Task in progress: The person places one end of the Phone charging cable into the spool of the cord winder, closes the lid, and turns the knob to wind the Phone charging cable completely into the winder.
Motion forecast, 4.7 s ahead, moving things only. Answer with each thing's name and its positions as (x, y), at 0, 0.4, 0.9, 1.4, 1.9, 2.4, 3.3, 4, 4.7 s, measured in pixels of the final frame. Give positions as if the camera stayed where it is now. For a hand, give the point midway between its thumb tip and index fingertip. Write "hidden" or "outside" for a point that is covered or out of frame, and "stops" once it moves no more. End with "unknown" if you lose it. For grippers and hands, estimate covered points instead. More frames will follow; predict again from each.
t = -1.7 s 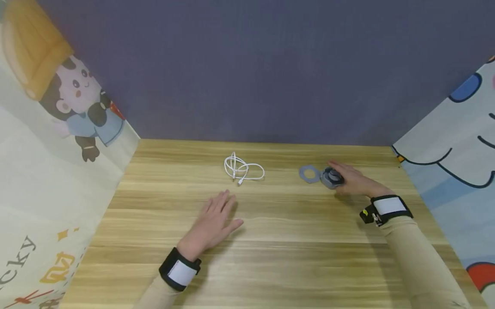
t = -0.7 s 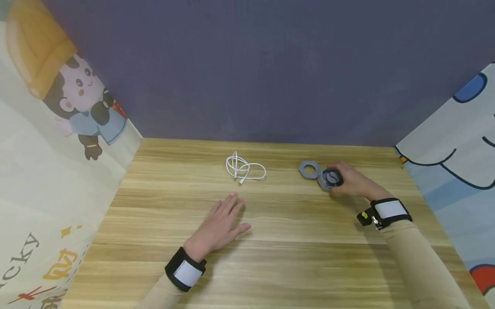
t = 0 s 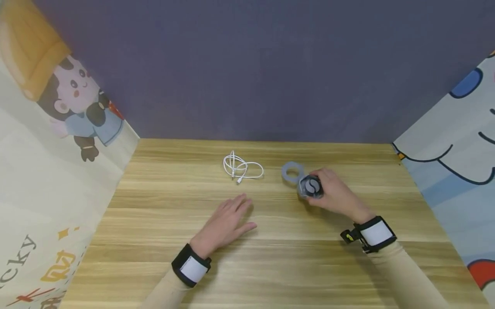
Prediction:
gray hexagonal cord winder: (309, 186) (298, 196) (286, 204) (279, 209) stops
left hand: (255, 214) (260, 213) (268, 213) (277, 214) stops
right hand: (312, 187) (302, 198) (290, 206) (281, 212) (279, 213) (283, 210) (281, 215) stops

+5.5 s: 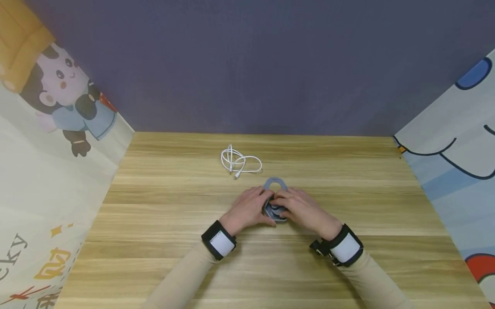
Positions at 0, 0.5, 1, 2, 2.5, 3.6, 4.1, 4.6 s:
left hand: (278, 212) (278, 212) (273, 209) (263, 207) (260, 201) (241, 166) stops
right hand: (278, 211) (278, 211) (277, 208) (266, 165) (259, 162) stops

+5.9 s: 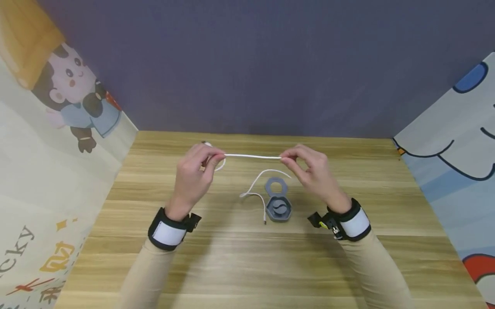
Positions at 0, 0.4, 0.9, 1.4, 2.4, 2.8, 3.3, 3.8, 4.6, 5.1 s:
white phone charging cable: (252, 156) (251, 152) (254, 154) (255, 153) (259, 153) (261, 155) (264, 156) (266, 157) (253, 183) (249, 191)
left hand: (225, 154) (208, 148) (198, 147) (183, 148) (173, 148) (167, 149) (163, 150) (155, 150) (176, 160) (184, 171)
right hand: (283, 160) (295, 156) (311, 160) (328, 158) (352, 162) (362, 163) (377, 166) (391, 168) (363, 162) (340, 165)

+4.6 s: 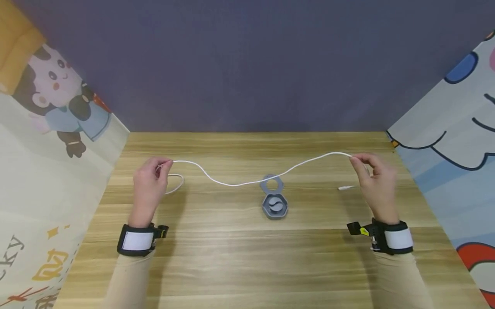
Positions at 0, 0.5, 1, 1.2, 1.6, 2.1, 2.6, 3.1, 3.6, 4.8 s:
white phone charging cable: (247, 183) (244, 190) (242, 201) (240, 203) (240, 208) (246, 208) (248, 208) (240, 226) (238, 227) (211, 209)
left hand: (169, 162) (178, 172) (185, 177) (202, 169) (249, 173) (266, 180) (267, 185) (267, 189) (263, 195) (258, 203)
right hand: (358, 157) (335, 161) (317, 163) (306, 165) (284, 175) (270, 186) (266, 190) (266, 193) (272, 197) (286, 202)

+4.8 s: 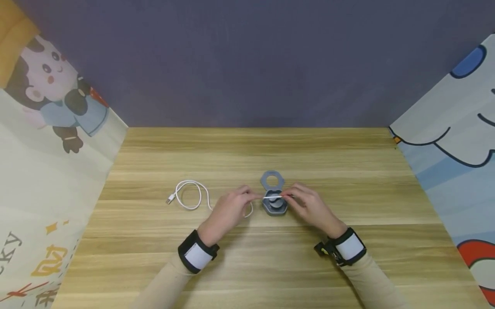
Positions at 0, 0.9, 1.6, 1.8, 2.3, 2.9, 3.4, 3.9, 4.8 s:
left hand: (258, 201) (265, 207) stops

